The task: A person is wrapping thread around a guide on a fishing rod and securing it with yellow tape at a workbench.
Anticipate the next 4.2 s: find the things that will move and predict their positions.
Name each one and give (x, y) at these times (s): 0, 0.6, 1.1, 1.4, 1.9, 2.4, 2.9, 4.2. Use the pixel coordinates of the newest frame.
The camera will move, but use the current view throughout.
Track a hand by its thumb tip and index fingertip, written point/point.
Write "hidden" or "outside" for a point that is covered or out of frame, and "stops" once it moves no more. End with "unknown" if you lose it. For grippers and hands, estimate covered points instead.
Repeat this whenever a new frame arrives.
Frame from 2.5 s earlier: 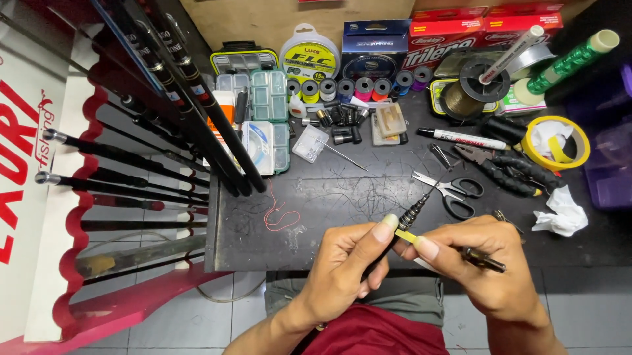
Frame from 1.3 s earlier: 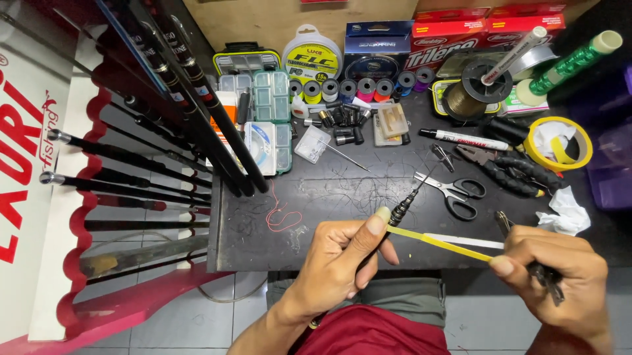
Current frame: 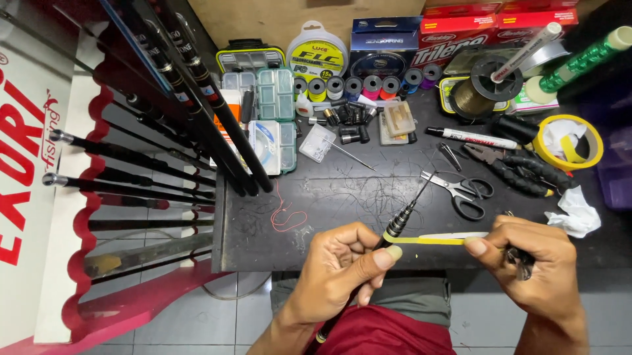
strip of yellow tape with white backing: (434, 240) (431, 242) (429, 245) (431, 247) (427, 242) (420, 242) (434, 260) (425, 237)
black thread snips: (519, 261) (514, 267) (508, 263) (526, 282) (513, 266) (494, 259) (540, 324) (484, 253)
left hand: (393, 254)/(377, 263) (395, 258)/(379, 254) (389, 258)/(409, 265) (389, 253)/(379, 249) (387, 253)/(402, 258) (387, 246)/(406, 275) (375, 224)/(401, 248) (401, 245)/(394, 237)
right hand: (470, 240)/(490, 264) (464, 243)/(490, 269) (454, 242)/(476, 265) (464, 256)/(495, 284) (458, 242)/(489, 272) (442, 237)/(471, 264) (468, 288)/(491, 309) (452, 244)/(456, 254)

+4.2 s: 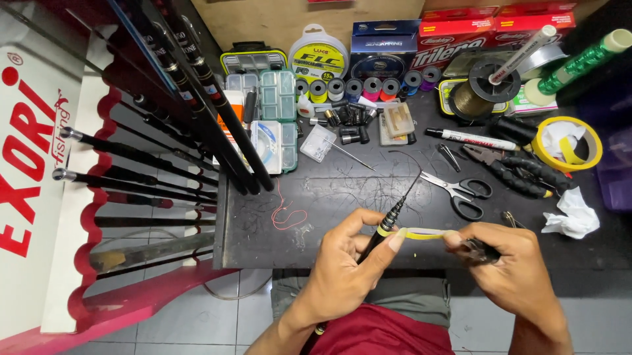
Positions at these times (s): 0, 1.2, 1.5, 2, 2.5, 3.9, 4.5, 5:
black telescopic fishing rod: (370, 248) (374, 254) (369, 252) (370, 244) (371, 253) (388, 253) (384, 253) (383, 263)
strip of yellow tape with white backing: (423, 235) (410, 240) (420, 247) (419, 223) (397, 200) (450, 206) (421, 246) (407, 246)
black thread snips: (480, 250) (428, 232) (463, 235) (464, 241) (435, 223) (502, 239) (486, 272) (468, 269)
left hand: (398, 241)/(391, 233) (405, 248)/(402, 244) (402, 247)/(398, 244) (381, 238)/(382, 238) (390, 250)/(380, 231) (402, 260)/(411, 262) (402, 257)/(409, 254) (382, 239)/(405, 269)
right hand: (449, 241)/(453, 251) (420, 253)/(474, 239) (432, 270)/(417, 223) (429, 239)/(418, 250) (397, 223)/(386, 211) (460, 229)/(440, 219) (437, 255)/(434, 260) (419, 253)/(418, 260)

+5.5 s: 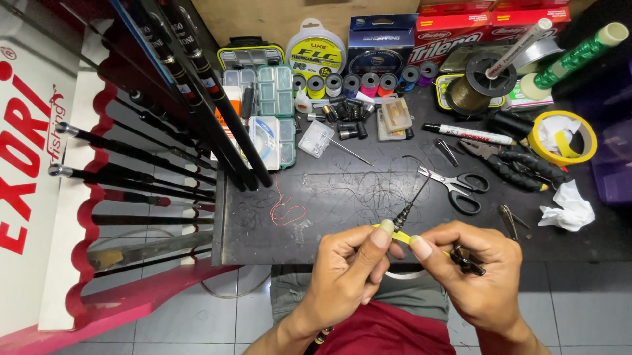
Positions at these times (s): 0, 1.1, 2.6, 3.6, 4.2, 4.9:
black telescopic fishing rod: (381, 252) (381, 251) (376, 250) (384, 258) (382, 257) (369, 248)
strip of yellow tape with white backing: (403, 238) (405, 236) (430, 241) (429, 246) (417, 238) (417, 241)
black thread snips: (466, 261) (465, 252) (515, 254) (508, 261) (475, 244) (477, 221)
left hand: (384, 231)/(402, 258) (385, 230)/(402, 259) (397, 256)/(370, 252) (399, 264)/(392, 266) (394, 246)/(406, 265) (398, 243)/(393, 234)
right hand: (416, 244)/(416, 253) (416, 242)/(427, 256) (466, 244)/(474, 256) (455, 246)/(464, 261) (435, 235)/(430, 243) (462, 253)/(439, 202)

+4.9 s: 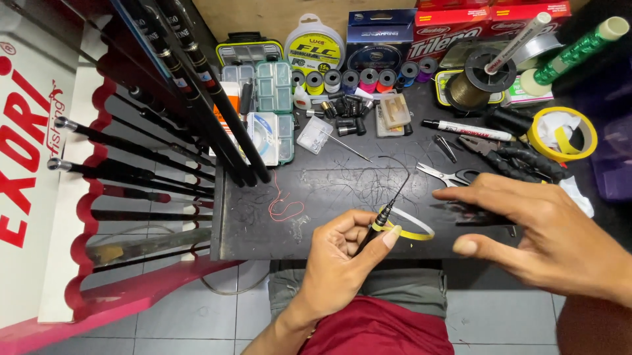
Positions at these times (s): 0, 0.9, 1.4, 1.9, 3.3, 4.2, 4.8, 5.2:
strip of yellow tape with white backing: (415, 235) (404, 237) (413, 207) (398, 188) (421, 218) (409, 223) (409, 222) (420, 226)
black thread snips: (474, 214) (441, 218) (453, 227) (428, 213) (485, 250) (475, 247) (473, 245) (483, 246)
left hand: (395, 236)/(391, 227) (391, 239)/(389, 230) (374, 224)/(380, 222) (386, 238)/(387, 221) (388, 232)/(385, 212) stops
right hand: (459, 247)/(437, 196) (422, 249)/(435, 201) (418, 224)/(406, 235) (392, 211)/(396, 229) (437, 232)/(429, 226) (425, 231)/(420, 236) (423, 229)/(419, 234) (435, 237)/(445, 250)

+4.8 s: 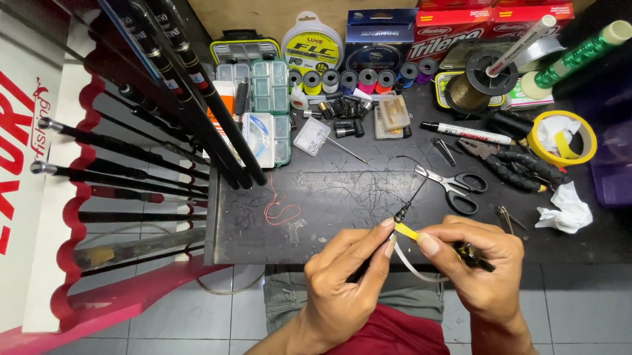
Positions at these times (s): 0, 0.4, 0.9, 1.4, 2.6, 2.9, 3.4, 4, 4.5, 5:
black telescopic fishing rod: (373, 254) (370, 252) (362, 247) (370, 250) (381, 270) (374, 266) (373, 265) (369, 266) (372, 263) (364, 255)
strip of yellow tape with white backing: (408, 233) (420, 237) (427, 237) (420, 238) (412, 247) (409, 243) (418, 251) (405, 254) stops
black thread snips: (474, 257) (484, 259) (503, 264) (488, 252) (472, 256) (458, 251) (467, 252) (494, 239) (411, 243) (448, 235)
left hand: (389, 245)/(388, 223) (384, 245)/(385, 222) (380, 242)/(377, 220) (379, 256)/(382, 232) (388, 266)/(405, 273) (385, 262)/(396, 267) (394, 260)/(386, 249) (394, 263)/(387, 254) (399, 260)/(391, 249) (391, 254)/(389, 248)
right hand: (422, 239)/(418, 244) (435, 249)/(444, 261) (462, 250)/(468, 266) (448, 241)/(454, 256) (431, 239)/(439, 263) (423, 241)/(415, 241) (435, 239)/(423, 244) (487, 288)/(464, 232) (402, 261)/(458, 246) (432, 260)/(451, 228)

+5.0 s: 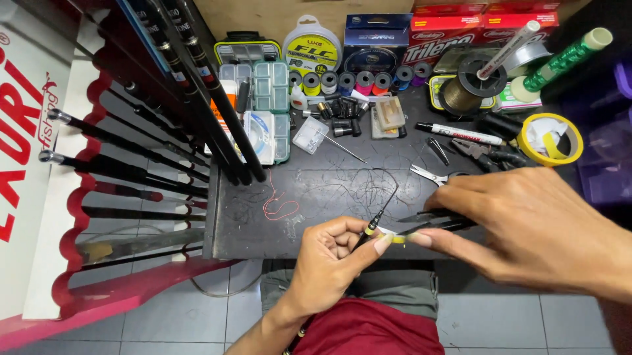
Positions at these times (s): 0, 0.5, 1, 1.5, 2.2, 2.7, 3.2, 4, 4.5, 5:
strip of yellow tape with white backing: (398, 239) (392, 224) (393, 198) (401, 179) (418, 202) (400, 224) (395, 219) (404, 223) (427, 235) (423, 237)
black thread snips: (439, 221) (434, 248) (426, 226) (432, 204) (457, 232) (457, 250) (449, 244) (460, 251) (515, 278) (496, 259)
left hand: (385, 241)/(383, 236) (367, 229)/(374, 218) (382, 242)/(381, 221) (337, 251)/(349, 267) (377, 224)/(374, 209) (378, 225)/(371, 201) (377, 224)/(375, 204) (378, 227)/(379, 209) (370, 226)/(374, 203) (371, 235)/(383, 218)
right hand: (423, 244)/(442, 216) (398, 247)/(390, 249) (392, 218)/(379, 211) (398, 197)/(405, 222) (423, 218)/(410, 207) (413, 233)/(404, 238) (408, 229)/(400, 234) (420, 233)/(415, 244) (478, 268)/(465, 279) (456, 246)/(454, 259)

